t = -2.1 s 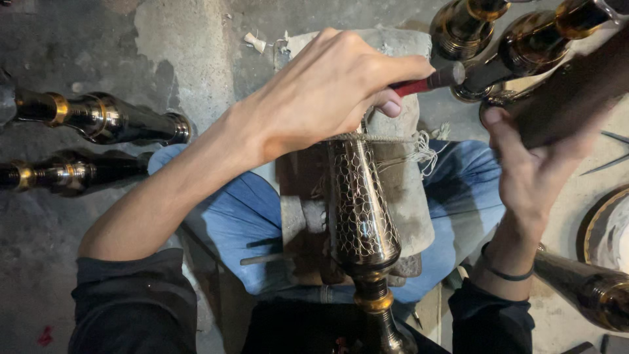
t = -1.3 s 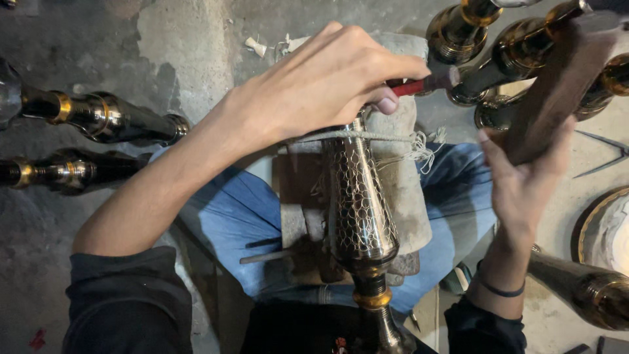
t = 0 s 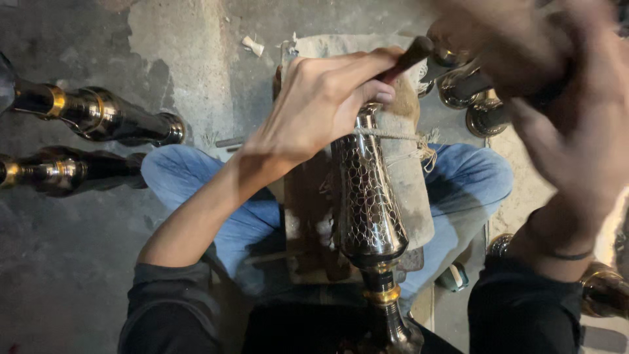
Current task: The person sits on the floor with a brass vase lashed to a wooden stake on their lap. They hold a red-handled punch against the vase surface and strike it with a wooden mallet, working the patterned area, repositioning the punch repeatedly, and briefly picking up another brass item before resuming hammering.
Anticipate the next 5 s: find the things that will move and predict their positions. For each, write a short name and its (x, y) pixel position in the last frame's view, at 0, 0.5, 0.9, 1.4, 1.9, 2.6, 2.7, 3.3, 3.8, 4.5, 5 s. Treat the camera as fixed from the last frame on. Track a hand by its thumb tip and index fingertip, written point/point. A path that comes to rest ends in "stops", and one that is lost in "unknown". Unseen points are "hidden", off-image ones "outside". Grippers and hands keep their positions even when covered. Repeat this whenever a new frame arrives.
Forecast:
red-handled metal punch: (399, 67) (425, 88) (416, 88) (412, 96) (410, 89) (406, 80) (410, 81) (409, 84) (403, 106) (368, 80) (406, 97)
wooden mallet stick: (496, 39) (556, 71) (571, 66) (469, 73) (401, 48) (491, 65) (585, 69) (595, 80) (449, 85) (426, 33) (513, 82)
left hand: (382, 87)/(399, 56) (398, 95)/(427, 74) (393, 97)/(425, 71) (382, 103)/(407, 87) (357, 91)/(376, 74) (392, 95)/(410, 66) (393, 99)/(413, 73) (388, 99)/(417, 68) (373, 108)/(399, 102) (362, 94)/(363, 81) (377, 103)/(405, 85)
right hand: (498, 84)/outside (487, 126)/(548, 74) (513, 128)/(575, 86) (504, 114)/(531, 44) (486, 81)/(457, 4) (512, 123)/(550, 66) (509, 127)/(551, 58) (528, 139)/(594, 90) (511, 118)/(524, 45) (508, 89)/(461, 10) (488, 121)/(506, 48)

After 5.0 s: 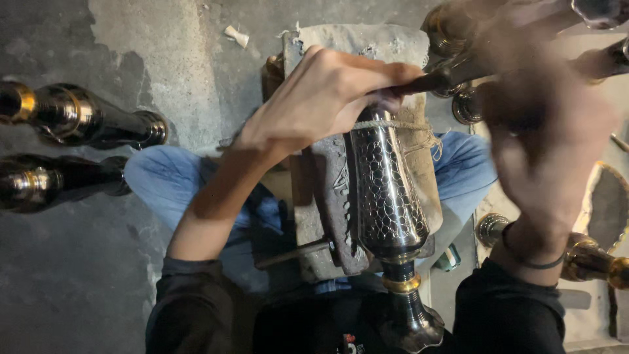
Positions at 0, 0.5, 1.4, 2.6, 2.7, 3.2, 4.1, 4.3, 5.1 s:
red-handled metal punch: (413, 87) (401, 86) hidden (381, 89) (372, 94) (350, 91) hidden hidden (243, 90)
wooden mallet stick: (521, 69) (600, 77) (385, 71) (475, 37) (400, 65) (483, 23) (344, 102) (289, 100) (303, 44)
left hand: (381, 93)/(413, 74) (379, 92)/(410, 71) (356, 99)/(368, 90) (368, 102)/(379, 81) (365, 97)/(376, 82) (351, 93)/(359, 89) (328, 108)/(324, 102) (321, 109)/(314, 98) (261, 96)/(253, 84)
right hand: (492, 108)/(519, 36) (545, 111)/(580, 69) (470, 80)/(430, 15) (487, 93)/(475, 24) (484, 99)/(466, 30) (538, 75)/(548, 3) (449, 95)/(386, 52) (432, 74)/(344, 31) (364, 105)/(371, 56)

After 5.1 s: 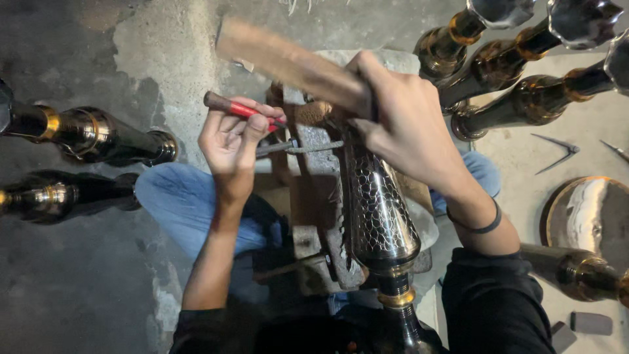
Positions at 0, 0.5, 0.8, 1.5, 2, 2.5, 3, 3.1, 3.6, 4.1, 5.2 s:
red-handled metal punch: (246, 111) (327, 70) (414, 112) (425, 135) (422, 145) (424, 139) (419, 137) (421, 137) (417, 147) (419, 137) (412, 146)
wooden mallet stick: (300, 69) (477, 53) (536, 91) (509, 127) (546, 164) (547, 168) (547, 160) (477, 140) (553, 181) (528, 148) (560, 193)
left hand: (262, 117)/(255, 105) (343, 98)/(345, 69) (391, 120)/(429, 94) (403, 114)/(420, 121) (396, 130)/(402, 136) (378, 111)/(427, 119) (378, 111)/(422, 121) (372, 109)/(419, 120) (388, 116)/(427, 128) (374, 111)/(421, 117) (379, 134)/(410, 129)
right hand: (359, 124)/(363, 79) (418, 97)/(454, 62) (459, 128)/(496, 110) (479, 139)/(520, 127) (466, 148)/(501, 132) (491, 145)/(518, 134) (484, 149)/(517, 143) (479, 151)/(501, 146) (528, 151)/(561, 149) (494, 160)/(535, 147) (511, 164)/(538, 152)

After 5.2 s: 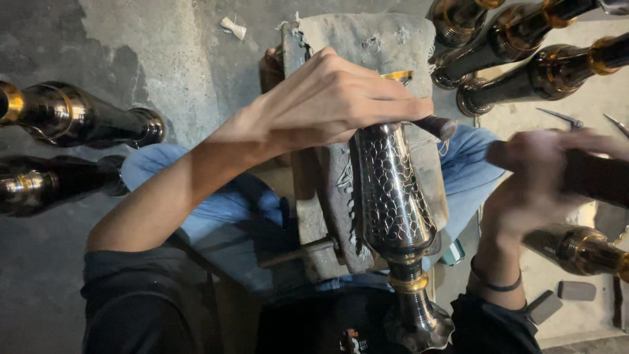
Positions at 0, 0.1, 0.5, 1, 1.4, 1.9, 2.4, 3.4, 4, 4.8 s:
red-handled metal punch: (427, 124) (424, 124) (425, 128) (414, 114) (383, 114) (289, 78) (268, 74) (439, 62) (441, 72) (437, 79)
wooden mallet stick: (575, 172) (519, 140) (579, 171) (590, 155) (475, 123) (439, 71) (360, 23) (570, 70) (510, 65) (561, 68)
left hand: (391, 111)/(425, 105) (394, 114)/(428, 108) (391, 104)/(430, 114) (381, 100)/(417, 103) (368, 108)/(385, 103) (312, 91)/(309, 87) (296, 93)/(289, 76) (391, 66)/(443, 36) (414, 76)/(452, 56) (394, 68)/(439, 63)
right hand: (524, 142)/(556, 130) (504, 146)/(538, 127) (543, 144)/(566, 135) (539, 133)/(563, 131) (548, 135)/(550, 103) (441, 106)/(454, 60) (374, 88)/(382, 49) (509, 71)/(536, 49) (458, 94)/(478, 73) (529, 90)/(551, 61)

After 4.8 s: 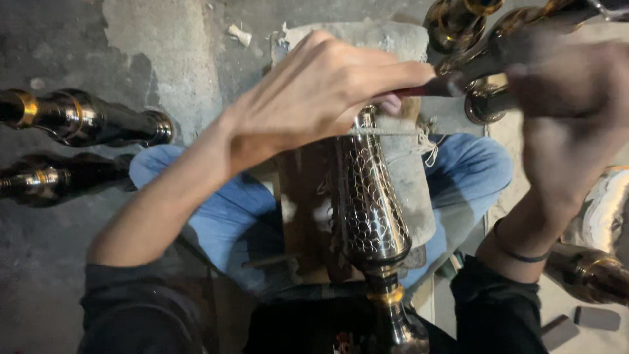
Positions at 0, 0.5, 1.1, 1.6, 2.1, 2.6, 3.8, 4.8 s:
red-handled metal punch: (421, 89) (387, 69) (417, 75) (419, 78) (426, 98) (392, 81) (407, 80) (390, 87)
wooden mallet stick: (560, 79) (597, 37) (510, 65) (567, 69) (585, 100) (495, 52) (498, 68) (597, 91)
left hand: (378, 78)/(421, 74) (370, 79)/(384, 50) (389, 85)/(426, 57) (390, 87)/(427, 58) (371, 78)/(431, 76) (357, 79)/(393, 63) (381, 91)/(417, 65) (365, 92)/(403, 74)
right hand: (527, 101)/(548, 71) (554, 89)/(557, 58) (519, 94)/(539, 55) (516, 107)/(536, 88) (528, 108)/(558, 89) (545, 82)/(561, 58) (505, 96)/(538, 69) (556, 78)/(600, 54)

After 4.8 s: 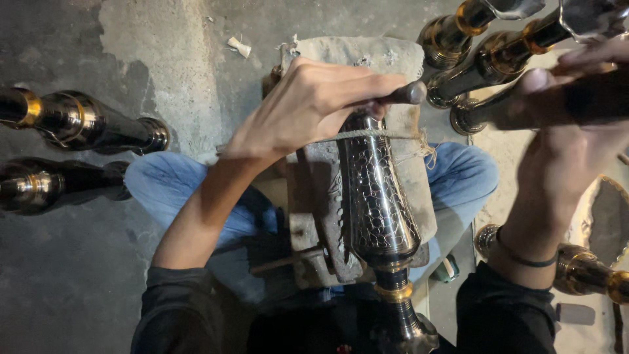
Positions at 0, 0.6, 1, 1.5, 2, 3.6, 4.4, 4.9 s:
red-handled metal punch: (395, 95) (392, 101) (362, 80) (371, 93) (384, 97) (332, 97) (337, 99) (336, 118)
wooden mallet stick: (575, 101) (490, 92) (462, 26) (462, 61) (484, 84) (331, 36) (403, 63) (469, 82)
left hand: (370, 100)/(409, 83) (359, 100)/(396, 87) (356, 96)/(363, 83) (355, 93)/(371, 65) (358, 89)/(389, 79) (338, 100)/(342, 102) (342, 110)/(349, 100) (322, 130)/(330, 101)
right hand: (539, 89)/(575, 70) (520, 94)/(531, 38) (541, 70)/(531, 31) (530, 84)/(545, 25) (488, 101)/(500, 69) (407, 57)/outside (459, 88)/(428, 20) (450, 80)/(434, 41)

